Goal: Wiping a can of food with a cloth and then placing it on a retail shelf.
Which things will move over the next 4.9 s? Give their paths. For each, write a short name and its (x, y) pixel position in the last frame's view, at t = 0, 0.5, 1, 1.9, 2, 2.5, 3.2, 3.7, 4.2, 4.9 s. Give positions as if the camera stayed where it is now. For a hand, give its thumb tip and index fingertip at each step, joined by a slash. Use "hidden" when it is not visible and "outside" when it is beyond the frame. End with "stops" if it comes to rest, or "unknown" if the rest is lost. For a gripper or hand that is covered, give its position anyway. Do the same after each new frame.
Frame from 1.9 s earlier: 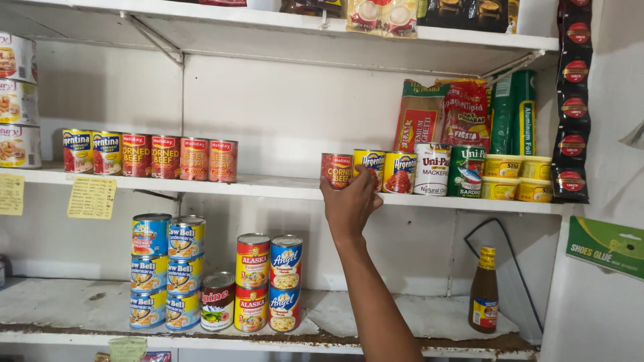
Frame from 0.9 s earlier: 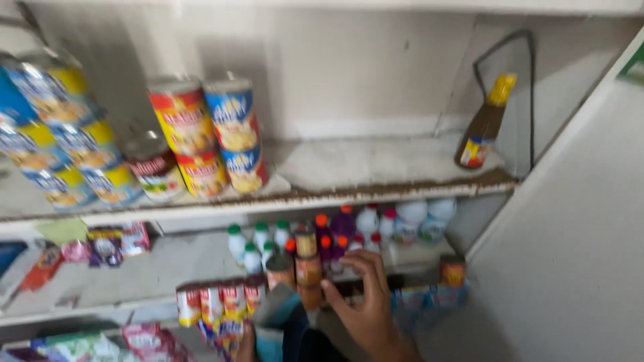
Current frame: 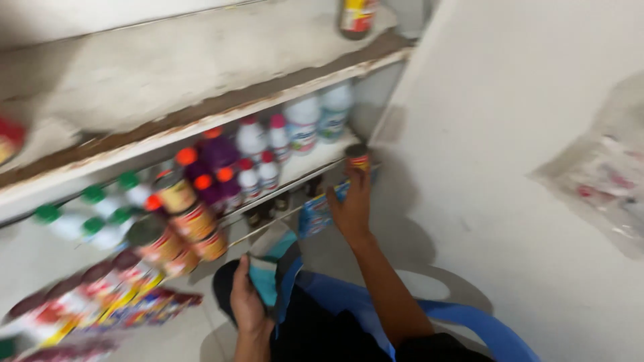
red corned beef can with gold lid: (357, 159) (329, 169) (312, 211) outside outside outside outside outside outside outside
blue and grey cloth: (273, 263) (270, 267) (249, 302) outside outside outside outside outside outside outside
right hand: (330, 191)/(343, 172) (321, 183)/(332, 162) (301, 227)/(328, 196) outside outside outside outside outside outside outside

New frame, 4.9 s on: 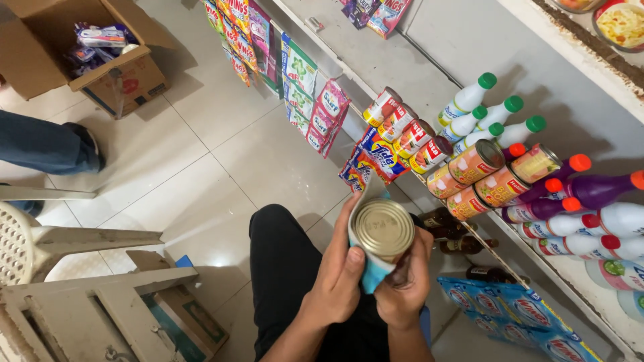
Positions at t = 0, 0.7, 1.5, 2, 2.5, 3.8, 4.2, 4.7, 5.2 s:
red corned beef can with gold lid: (384, 233) (380, 240) (386, 240) (381, 235) (380, 234) (380, 233) (380, 231) (381, 228) (371, 236)
blue and grey cloth: (364, 241) (358, 243) (362, 239) (359, 233) (357, 236) (359, 232) (358, 231) (359, 228) (352, 232)
left hand: (357, 249)/(359, 198) (348, 250)/(359, 200) (357, 251)/(364, 202) (350, 247)/(358, 196) (347, 242)/(356, 195) (356, 244)/(357, 197) (359, 244)/(357, 196) (360, 243)/(357, 196) (342, 241)/(350, 196)
right hand: (367, 272)/(401, 223) (373, 284)/(407, 226) (378, 279)/(399, 231) (379, 275)/(406, 224) (377, 272)/(397, 220) (370, 272)/(400, 222) (371, 272)/(403, 222) (370, 266)/(402, 221) (367, 276)/(395, 220)

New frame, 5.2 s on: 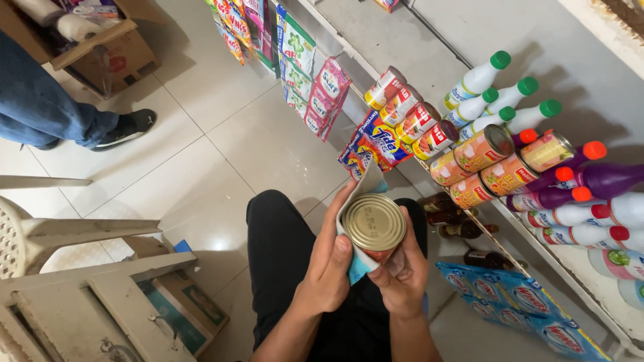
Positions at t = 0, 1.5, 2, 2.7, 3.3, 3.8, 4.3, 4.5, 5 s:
red corned beef can with gold lid: (374, 228) (374, 232) (374, 228) (384, 231) (388, 239) (385, 238) (390, 235) stops
blue and grey cloth: (355, 225) (353, 224) (351, 222) (363, 210) (372, 219) (366, 224) (370, 218) (371, 220) (374, 221)
left hand: (345, 236)/(353, 186) (340, 238)/(349, 186) (339, 237)/(348, 183) (369, 233)/(378, 201) (361, 241)/(384, 221) (359, 232)/(373, 216) (367, 234)/(375, 212) (366, 242)/(380, 216) (371, 245)/(386, 217)
right hand: (369, 269)/(400, 211) (372, 271)/(401, 216) (368, 269)/(402, 209) (369, 252)/(395, 205) (364, 255)/(393, 210) (367, 260)/(393, 211) stops

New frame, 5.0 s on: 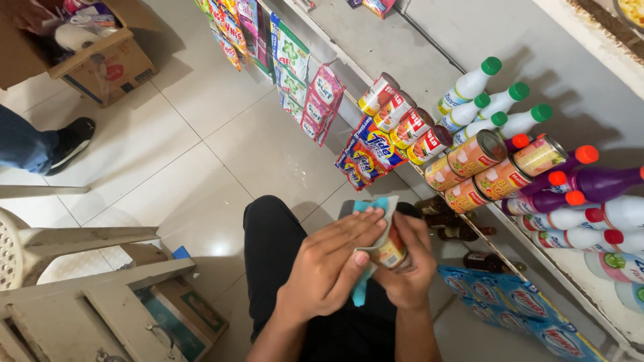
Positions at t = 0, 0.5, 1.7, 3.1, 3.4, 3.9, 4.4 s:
red corned beef can with gold lid: (387, 243) (387, 243) (368, 234) (379, 235) (372, 233) (368, 240) (361, 241)
blue and grey cloth: (370, 227) (367, 227) (348, 204) (347, 236) (349, 240) (346, 228) (344, 228)
left hand: (367, 252)/(382, 223) (361, 248)/(378, 223) (347, 231)/(348, 191) (339, 229)/(351, 189) (336, 231)/(344, 185) (328, 229)/(355, 189) (320, 230)/(355, 198)
right hand: (368, 261)/(392, 214) (367, 262)/(395, 215) (352, 262)/(379, 209) (368, 265)/(401, 210) (356, 259)/(393, 210) (357, 277)/(379, 214) (358, 276)/(379, 218)

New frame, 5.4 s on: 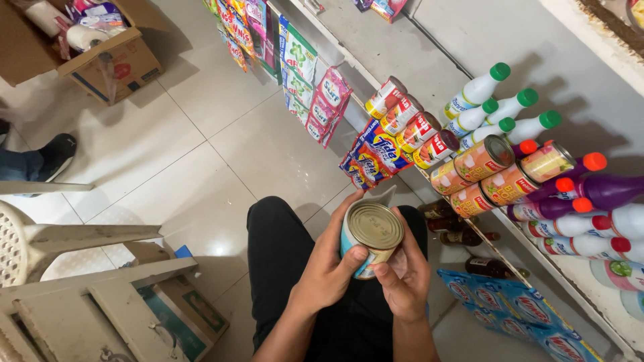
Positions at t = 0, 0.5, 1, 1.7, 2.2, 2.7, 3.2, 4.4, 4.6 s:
red corned beef can with gold lid: (373, 236) (368, 231) (355, 240) (362, 233) (363, 230) (369, 234) (374, 229) (366, 237) (374, 244)
blue and grey cloth: (352, 225) (348, 221) (332, 231) (339, 226) (341, 225) (345, 225) (350, 229) (344, 229) (353, 229)
left hand: (368, 249)/(361, 195) (360, 244)/(345, 193) (320, 244)/(341, 199) (341, 245)/(337, 195) (345, 247)/(337, 194) (345, 247)/(342, 195) (352, 248)/(346, 197) (339, 243)/(347, 200) (350, 245)/(368, 215)
right hand: (377, 267)/(391, 213) (363, 263)/(392, 214) (360, 277)/(379, 223) (360, 270)/(382, 219) (358, 266)/(388, 218) (361, 274)/(399, 225) (360, 265)/(397, 214) (360, 272)/(390, 217) (364, 273)/(386, 218)

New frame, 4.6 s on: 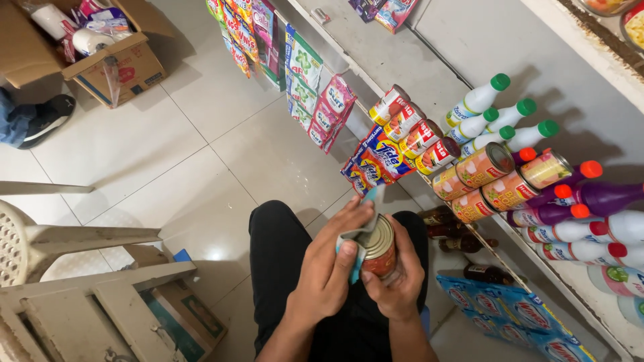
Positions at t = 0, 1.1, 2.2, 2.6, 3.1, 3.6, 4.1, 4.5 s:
red corned beef can with gold lid: (376, 245) (392, 245) (385, 241) (387, 242) (387, 241) (388, 241) (386, 237) (386, 235)
blue and grey cloth: (358, 229) (374, 227) (364, 221) stops
left hand: (355, 244)/(373, 215) (366, 253)/(385, 235) (359, 239)/(379, 218) (367, 249)/(384, 224) (369, 251)/(382, 229) (368, 249)/(382, 231) (363, 238)/(379, 220) (356, 233)/(375, 214)
right hand: (366, 274)/(388, 220) (373, 260)/(403, 217) (372, 261)/(400, 217) (370, 262)/(396, 217) (368, 259)/(397, 216) (368, 259)/(398, 218) (370, 257)/(400, 217) (372, 255)/(401, 214)

